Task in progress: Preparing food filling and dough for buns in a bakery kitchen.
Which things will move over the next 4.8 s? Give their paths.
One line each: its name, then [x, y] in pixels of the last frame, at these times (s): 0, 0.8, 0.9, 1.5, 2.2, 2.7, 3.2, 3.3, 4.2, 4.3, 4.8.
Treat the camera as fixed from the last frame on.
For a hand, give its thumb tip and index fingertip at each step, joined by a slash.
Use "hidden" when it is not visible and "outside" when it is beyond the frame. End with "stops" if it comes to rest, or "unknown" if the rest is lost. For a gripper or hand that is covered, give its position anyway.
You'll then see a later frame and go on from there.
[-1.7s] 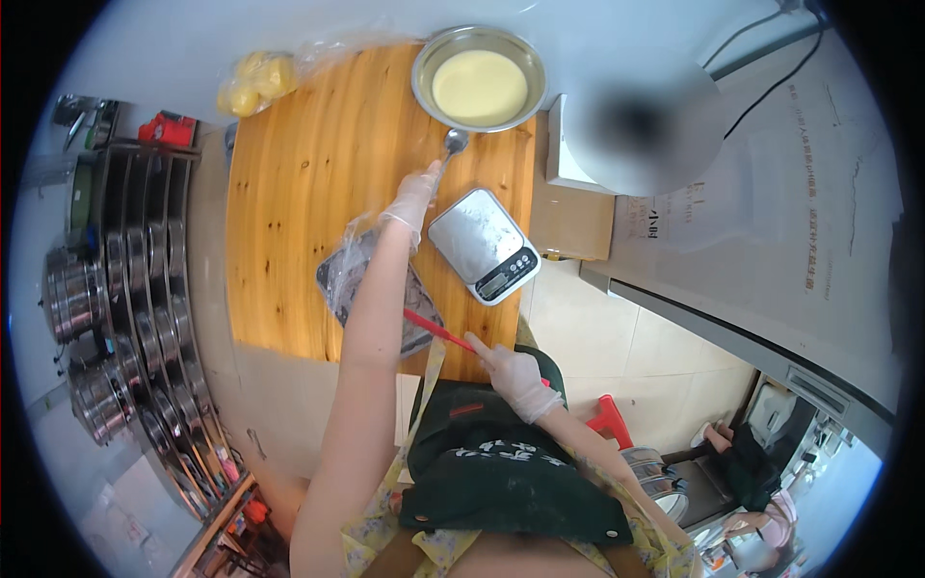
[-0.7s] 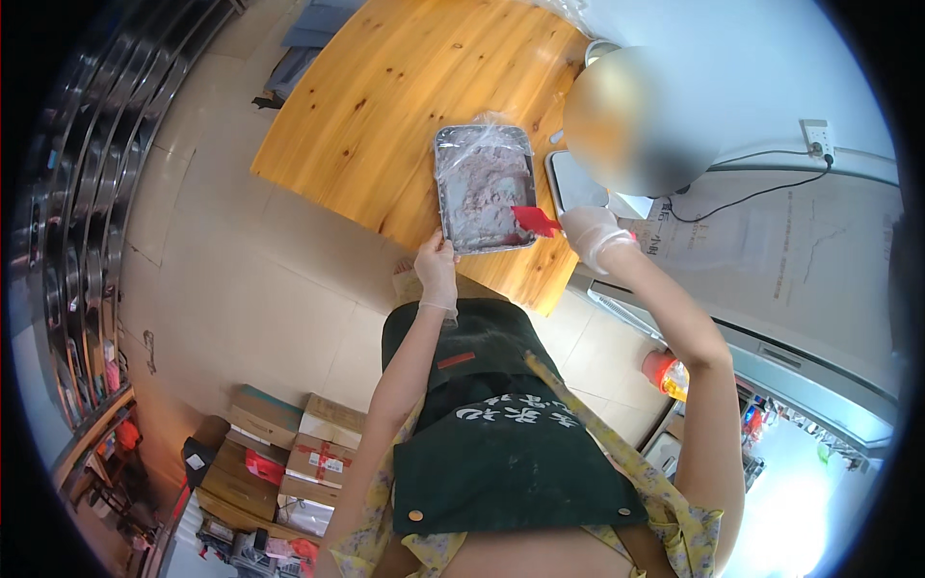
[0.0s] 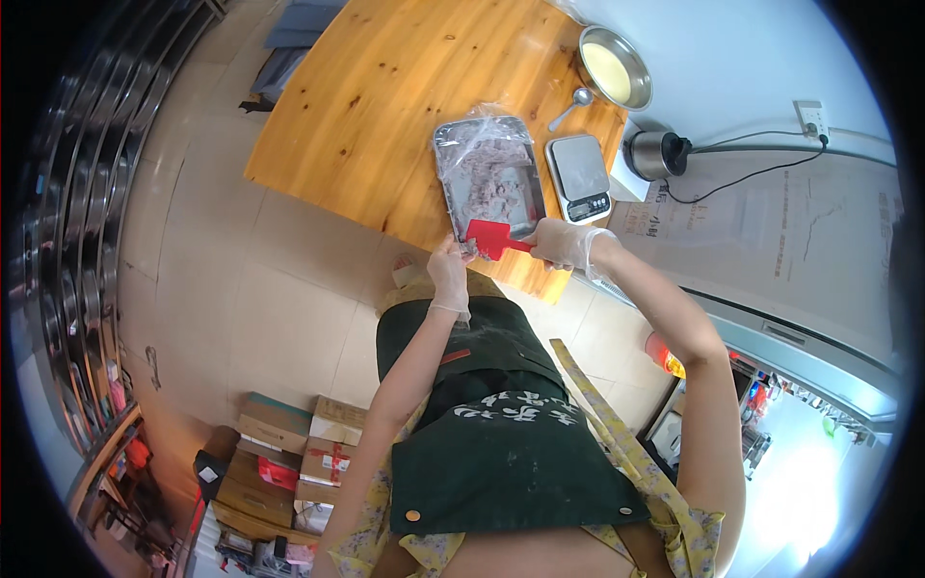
red silicone spatula: [512, 244] [523, 228] [517, 241] [547, 257] [566, 267] [568, 264] [533, 268] [528, 268] [531, 232] [520, 242] [528, 221]
left hand: [455, 243]/[457, 231] [450, 231]/[446, 218] [449, 226]/[441, 212] [451, 222]/[446, 213] [450, 219]/[449, 211] [446, 221]/[445, 211] [454, 223]/[452, 213] [448, 225]/[445, 216] [447, 240]/[448, 231] [447, 243]/[447, 233] [443, 244]/[441, 235]
right hand: [537, 255]/[538, 260] [543, 264]/[537, 238] [545, 276]/[534, 248] [563, 299]/[558, 272] [582, 299]/[579, 275] [595, 284]/[584, 264] [571, 281]/[557, 274] [567, 283]/[552, 272] [557, 244]/[561, 248] [540, 249]/[543, 257] [540, 262]/[536, 239]

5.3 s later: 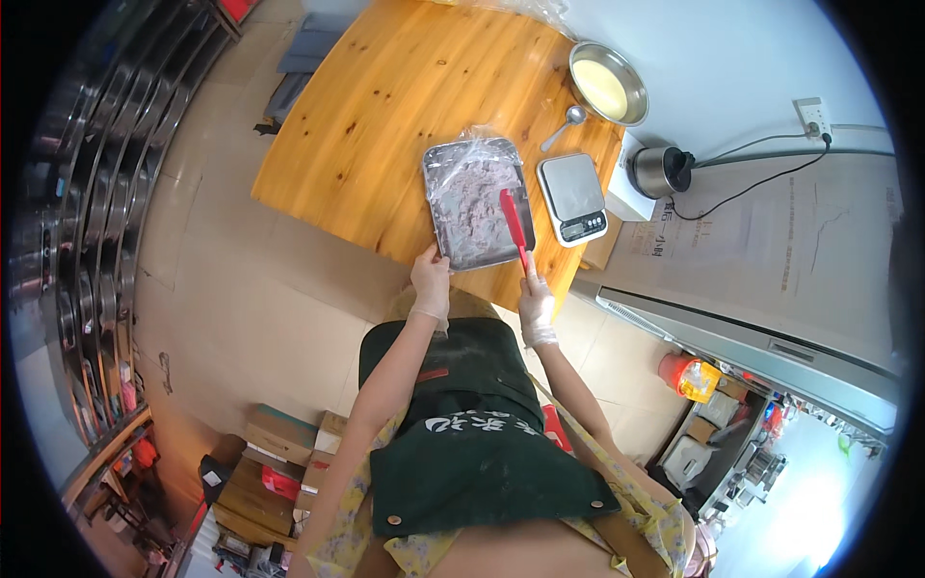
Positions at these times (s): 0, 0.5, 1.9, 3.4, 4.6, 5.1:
red silicone spatula: [519, 241] [526, 274] [503, 240] [520, 271] [613, 106] [621, 74]
left hand: [449, 256]/[443, 241] [444, 255]/[443, 241] [449, 257]/[449, 242] [443, 257]/[443, 243] [417, 283]/[409, 271] [397, 214]/[385, 207]
right hand: [524, 281]/[529, 254] [556, 309]/[543, 279] [524, 286]/[520, 260] [549, 299]/[542, 277] [621, 155]/[620, 125] [555, 94]/[560, 100]

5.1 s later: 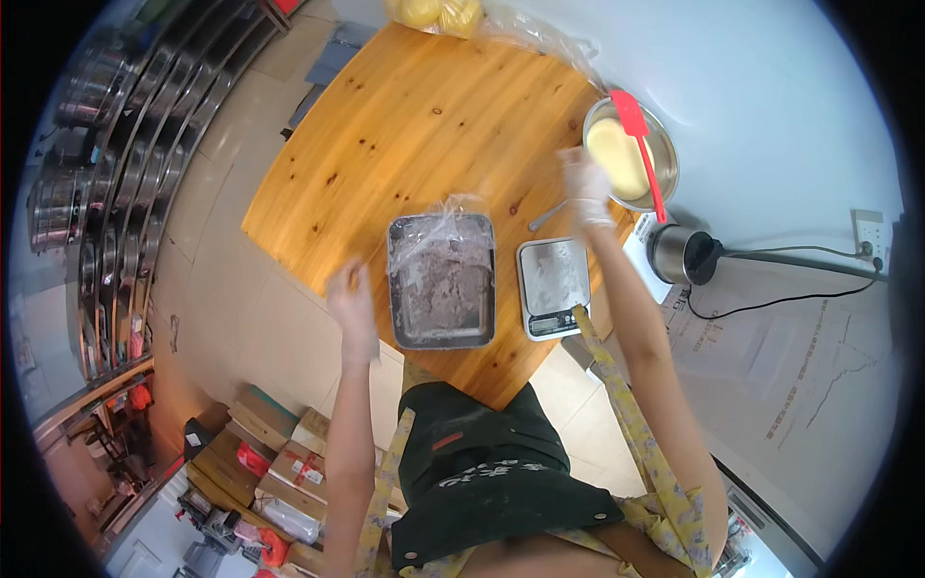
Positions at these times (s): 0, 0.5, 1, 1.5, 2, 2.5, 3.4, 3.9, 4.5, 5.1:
clear plastic wrap sheet: [444, 227] [468, 212] [448, 277] [447, 283] [452, 280] stops
left hand: [367, 272]/[359, 261] [433, 197]/[429, 187] [384, 277]/[385, 259] [395, 336]/[400, 323] [397, 341]/[379, 312] [391, 330]/[382, 319] [408, 330]/[404, 325] [411, 336]/[404, 323] [397, 304]/[399, 300] [414, 274]/[392, 255]
right hand: [569, 158]/[575, 165] [505, 180]/[506, 179] [528, 305]/[523, 301] [523, 316]/[519, 313] [535, 322]/[541, 314] [526, 328]/[525, 320] [509, 320]/[504, 327] [494, 332]/[495, 335] [512, 311]/[507, 315] [495, 248]/[518, 221]

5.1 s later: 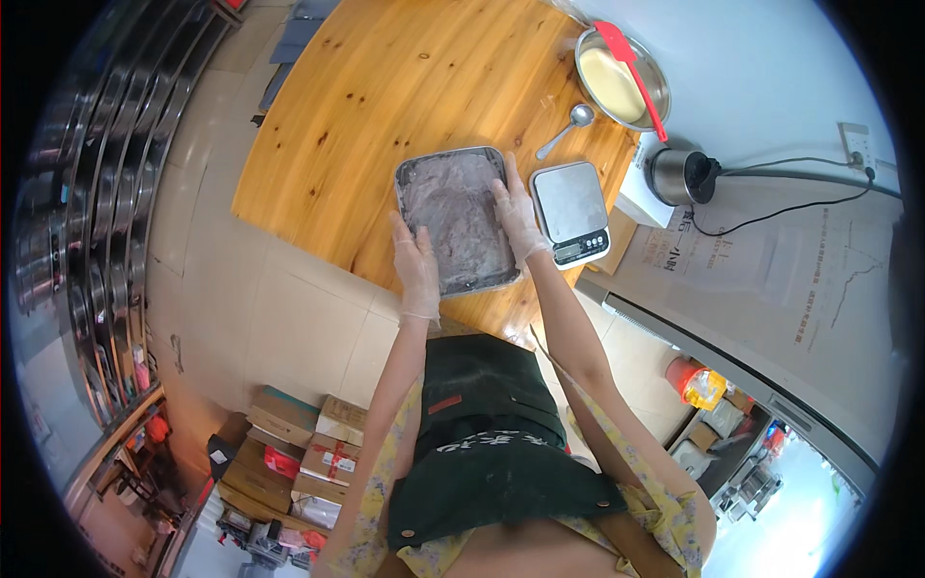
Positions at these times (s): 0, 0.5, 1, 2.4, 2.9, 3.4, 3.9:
metal tray of purple filling: [460, 221] [458, 220] [456, 216] [480, 202] [535, 239] [537, 265] [537, 321]
clear plastic wrap sheet: [460, 221] [458, 220] [456, 217] [482, 205] [539, 246] [543, 274] [541, 329]
left hand: [421, 230]/[394, 215] [460, 276]/[404, 259] [423, 290]/[398, 255] [418, 259]/[420, 233] [466, 265]/[468, 200] [466, 292]/[476, 237] [550, 292]/[559, 199]
right hand: [499, 191]/[518, 161] [492, 267]/[529, 232] [522, 273]/[530, 238] [520, 262]/[501, 252] [571, 306]/[555, 291] [643, 294]/[653, 254] [613, 329]/[590, 304]

